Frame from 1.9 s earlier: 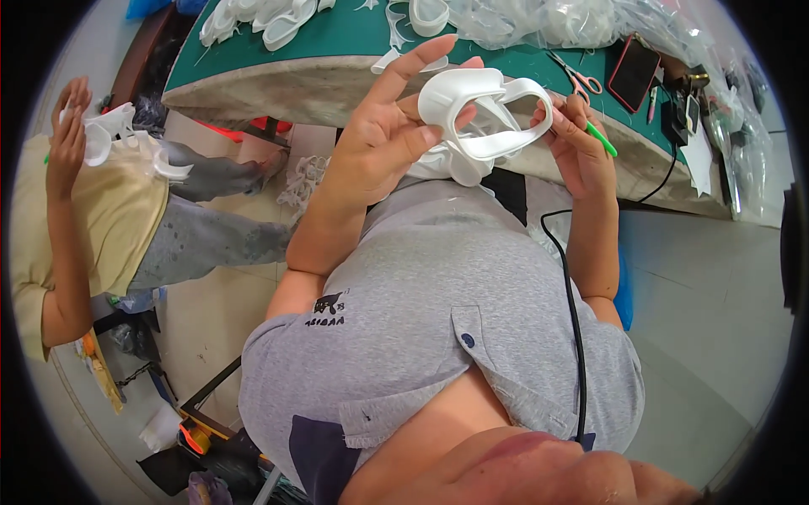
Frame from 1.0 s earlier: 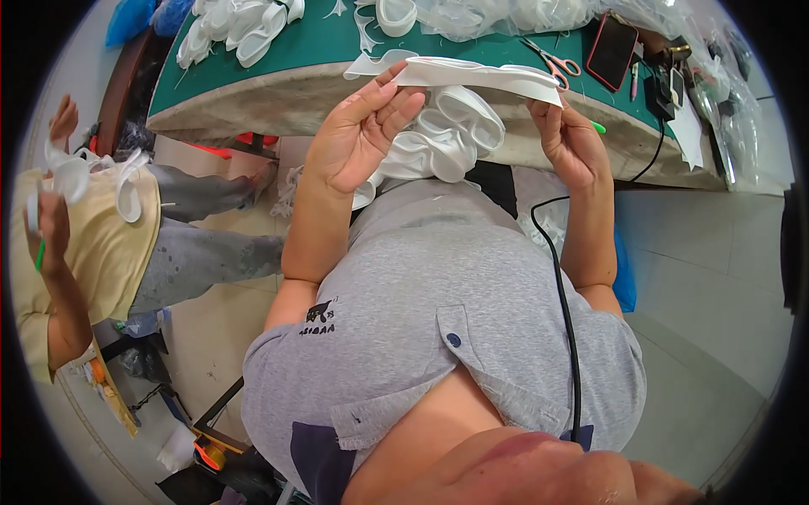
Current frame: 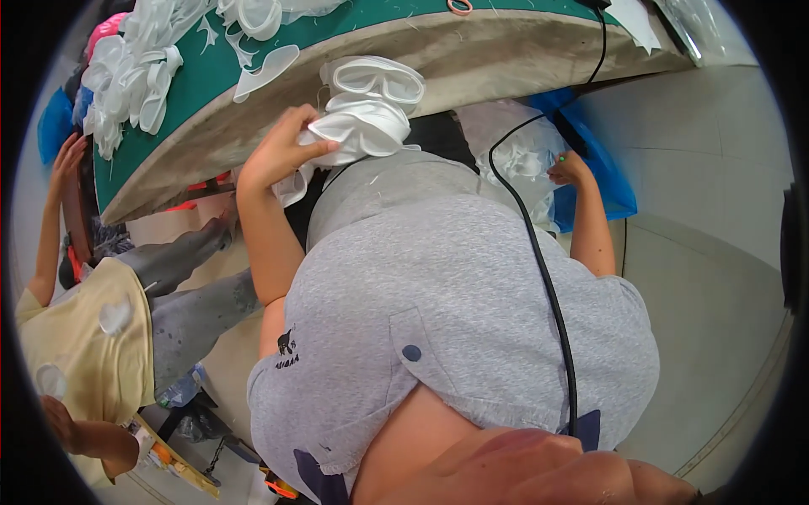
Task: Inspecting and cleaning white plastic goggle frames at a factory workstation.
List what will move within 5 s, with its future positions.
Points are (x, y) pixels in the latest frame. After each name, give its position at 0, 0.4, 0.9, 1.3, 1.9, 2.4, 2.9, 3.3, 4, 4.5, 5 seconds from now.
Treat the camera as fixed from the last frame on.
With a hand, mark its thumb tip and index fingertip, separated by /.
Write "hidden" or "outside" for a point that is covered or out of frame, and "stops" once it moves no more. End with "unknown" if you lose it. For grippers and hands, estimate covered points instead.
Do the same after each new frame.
green-handled trimming tool: (557, 160) (590, 106) (418, 92) (472, 43) (468, 9) outside outside outside (396, 63) (373, 91) outside
bunch of untrimmed white goggle frames: (362, 120) (324, 120) (277, 154) (350, 111) (252, 119) (308, 62) (373, 17) (311, 51) (291, 137) (325, 150) (315, 141)
white plastic goggle frame: hidden hidden hidden hidden hidden hidden hidden hidden (265, 104) (295, 113) (289, 101)
left hand: (332, 147)/(317, 129) (346, 136)/(320, 70) (321, 134)/(303, 73) (321, 138)/(306, 112) (162, 150)/(217, 89) (247, 81)/(251, 68) (303, 143)/(304, 132) (350, 142)/(355, 126) (240, 89)/(260, 65) (266, 88)/(287, 75) (266, 98)/(273, 55)
right hand: (549, 166)/(557, 163) (553, 84)/(563, 106) (352, 106)/(396, 82) (398, 11)/(453, 28) (396, 2)/(432, 14) outside outside outside (337, 89)/(350, 63) (321, 86)/(306, 82) (344, 20)/(333, 34)

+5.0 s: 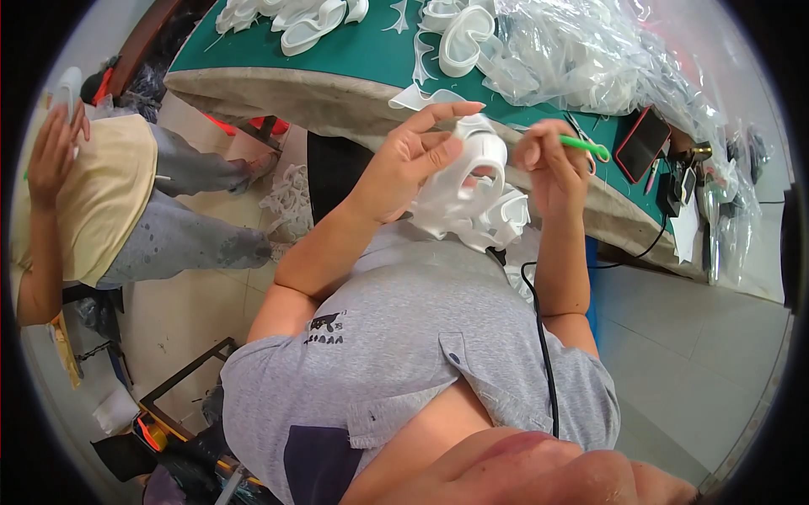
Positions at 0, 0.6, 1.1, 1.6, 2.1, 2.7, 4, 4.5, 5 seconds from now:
green-handled trimming tool: (582, 145) (553, 169) (534, 166) (524, 183) (533, 181) (539, 204) (556, 170) (526, 175) (530, 185)
white plastic goggle frame: (470, 162) (492, 140) (480, 138) (468, 145) (448, 143) (450, 158) (452, 144) (453, 144) (459, 147)
left hand: (465, 148)/(480, 112) (426, 113)/(438, 110) (473, 160)/(465, 143) (466, 151)/(467, 147) (444, 124)/(452, 121) (466, 156)/(460, 144) (467, 147)/(466, 134) (467, 152)/(466, 135) (469, 165)/(468, 136)
right hand: (544, 139)/(526, 138) (540, 132)/(543, 122) (509, 131)/(509, 117) (484, 154)/(513, 148) (510, 145)/(523, 147) (499, 188)/(514, 174) (513, 161)/(499, 163) (481, 171)/(484, 172) (480, 166)/(503, 166)

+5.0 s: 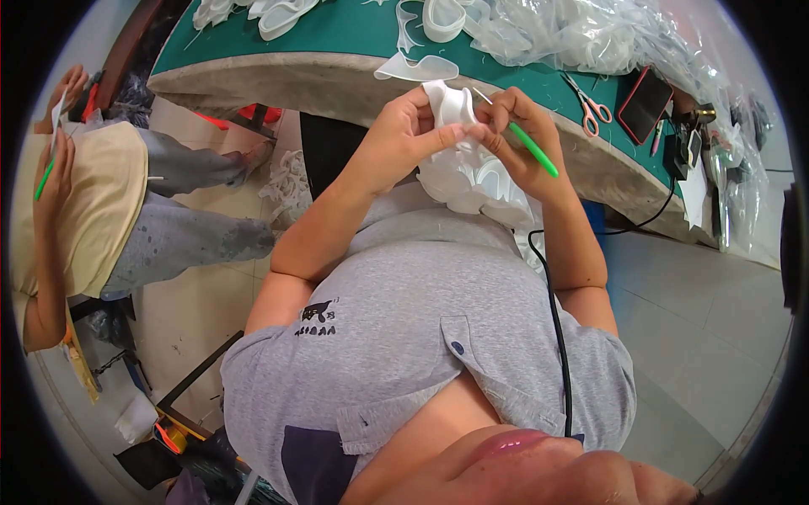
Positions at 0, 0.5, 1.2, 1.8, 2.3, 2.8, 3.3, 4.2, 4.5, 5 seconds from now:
green-handled trimming tool: (531, 146) (601, 141) (538, 191) (571, 165) (579, 167) (584, 177) (685, 284) (545, 182) (547, 134) (515, 151)
bunch of untrimmed white goggle frames: (475, 184) (475, 184) (475, 184) (475, 184) (475, 184) (475, 184) (458, 163) (477, 162) (465, 130) (442, 143)
white plastic goggle frame: (451, 111) (493, 118) (467, 109) (452, 101) (462, 100) (465, 99) (621, 239) hidden hidden hidden
left hand: (464, 129)/(461, 99) (450, 131)/(446, 117) (478, 145)/(487, 102) (383, 67)/(438, 39) (366, 63)/(435, 43) (366, 68)/(436, 36) (389, 120)/(367, 120) (438, 125)/(429, 132) (412, 109)/(424, 118) (426, 85)/(449, 97)
right hand: (476, 130)/(501, 129) (559, 110)/(570, 114) (496, 148)/(523, 150) (542, 134)/(531, 139) (533, 143)/(549, 140) (538, 145)/(560, 146) (657, 249)/(671, 253) (510, 175)/(532, 158) (484, 107)/(516, 112) (467, 129)/(478, 120)

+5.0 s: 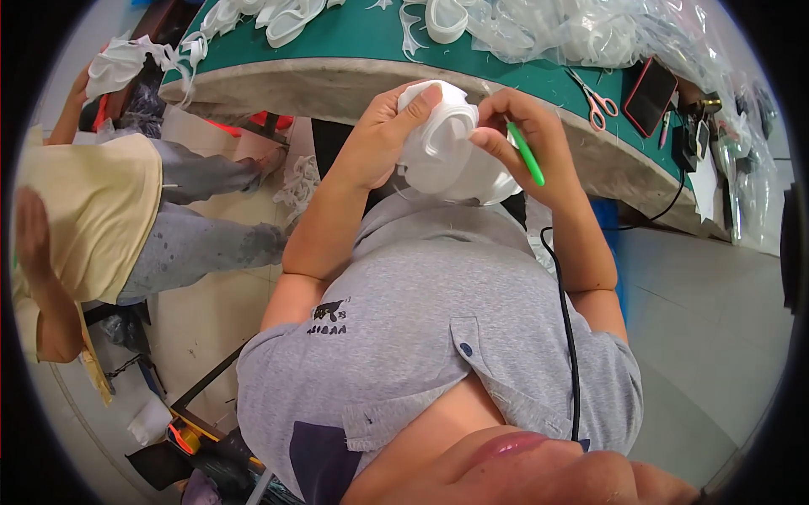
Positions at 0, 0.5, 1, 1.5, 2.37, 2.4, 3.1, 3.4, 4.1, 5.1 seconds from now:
green-handled trimming tool: (523, 151) (662, 219) (478, 134) (491, 132) (449, 93) (448, 98) (428, 16) (436, 7) (506, 74) (500, 111)
bunch of untrimmed white goggle frames: (449, 145) (462, 139) (433, 151) (427, 148) (403, 144) (401, 145) (410, 126) (387, 91) (387, 82) (398, 93)
thin white plastic scrap strip: hidden (604, 267) (565, 161) (558, 164) (532, 120) (533, 121) (488, 70) (522, 86) (532, 157) (526, 176)
left hand: (433, 88)/(456, 99) (416, 70)/(434, 81) (406, 70)/(429, 80) (399, 71)/(427, 79) (392, 94)/(409, 79) (392, 92)/(410, 77) (372, 69)/(402, 73) (318, 59)/(363, 48) (383, 86)/(384, 55) (402, 82)/(385, 52)
right hand: (475, 131)/(485, 122) (646, 175)/(634, 157) (452, 94)/(444, 75) (461, 88)/(447, 69) (404, 75)/(390, 59) (403, 79)/(389, 64) outside (387, 10)/(391, 14) (465, 55)/(459, 45) (438, 84)/(437, 77)

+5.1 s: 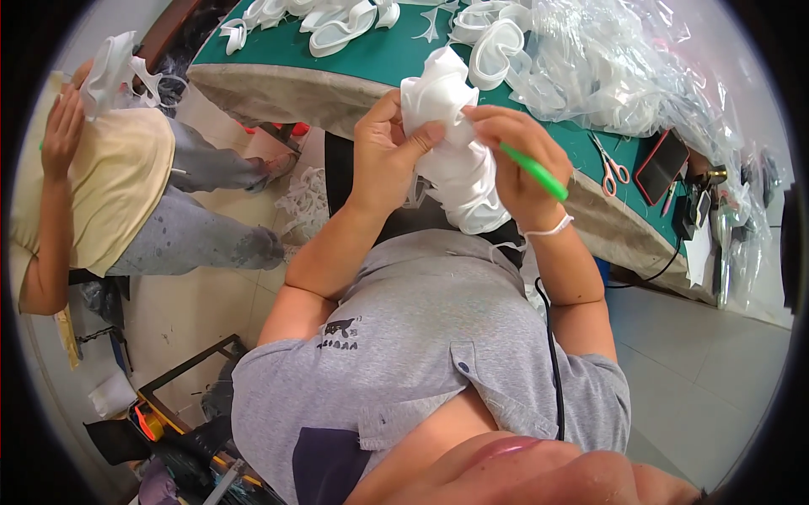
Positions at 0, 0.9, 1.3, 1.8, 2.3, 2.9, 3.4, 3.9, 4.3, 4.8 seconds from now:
green-handled trimming tool: (531, 169) (597, 126) (572, 137) (490, 152) (496, 74) (559, 160) (555, 127) (503, 157) (548, 123) (561, 138)
bunch of untrimmed white goggle frames: (453, 141) (463, 153) (455, 158) (453, 176) (454, 162) (454, 157) (462, 151) (458, 156) (462, 147) (460, 131)
thin white plastic scrap strip: (544, 232) (552, 260) (548, 250) (565, 215) (556, 152) (560, 244) (559, 224) (565, 229) (566, 207) (565, 221)
left hand: (444, 123)/(432, 89) (442, 133)/(464, 110) (456, 135)/(458, 114) (462, 180)/(473, 137) (444, 145)/(462, 129) (461, 143)/(461, 121) (420, 129)/(436, 124) (411, 110)/(448, 104) (395, 101)/(453, 87) (424, 130)/(429, 66)
right hand: (479, 132)/(481, 126) (563, 128)/(548, 122) (535, 119)/(517, 113) (463, 128)/(470, 116) (467, 57)/(474, 52) (504, 151)/(497, 139) (505, 117)/(499, 114) (478, 126)/(488, 104) (513, 90)/(510, 86) (523, 94)/(512, 81)

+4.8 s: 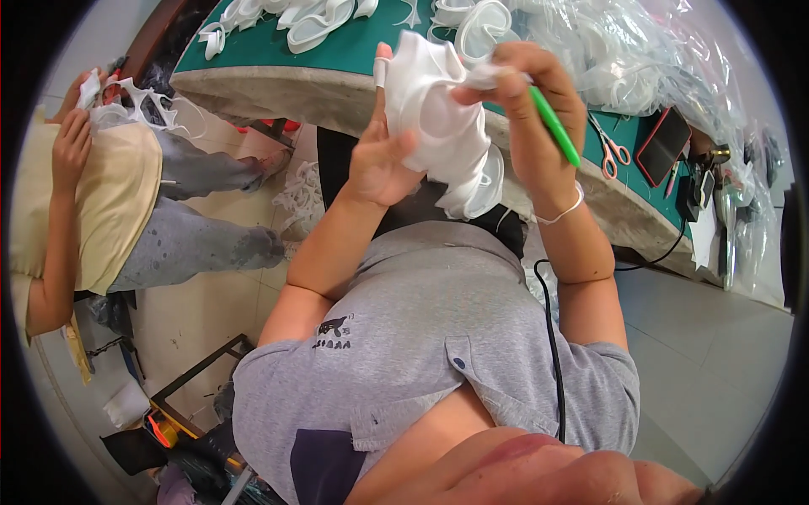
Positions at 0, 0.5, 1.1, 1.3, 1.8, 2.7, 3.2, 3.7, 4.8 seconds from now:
green-handled trimming tool: (552, 124) (651, 41) (571, 116) (517, 117) (489, 128) (642, 134) outside (395, 53) (596, 155)
bunch of untrimmed white goggle frames: (442, 122) (488, 139) (435, 143) (440, 142) (426, 142) (426, 144) (463, 153) (481, 177) (432, 167)
thin white plastic scrap strip: (560, 215) (594, 185) (582, 209) (559, 205) (544, 202) (642, 226) outside (488, 93) (502, 111)
pink-handled scissors: (609, 149) (609, 149) (609, 149) (609, 149) (609, 149) (609, 149) hidden hidden (554, 208)
left hand: (404, 124)/(409, 54) (488, 178)/(499, 110) (394, 87)/(433, 81) (407, 92)/(433, 74) (401, 86)/(431, 67) (402, 103)/(414, 98) (481, 167)/(480, 161) (487, 199)/(490, 195) (435, 135)/(451, 152)
right hand: (507, 79)/(495, 65) outside (517, 62)/(505, 70) (465, 84)/(477, 62) (433, 108)/(444, 98) (628, 125)/(611, 104) outside (408, 67)/(409, 76) (589, 157)/(588, 140)

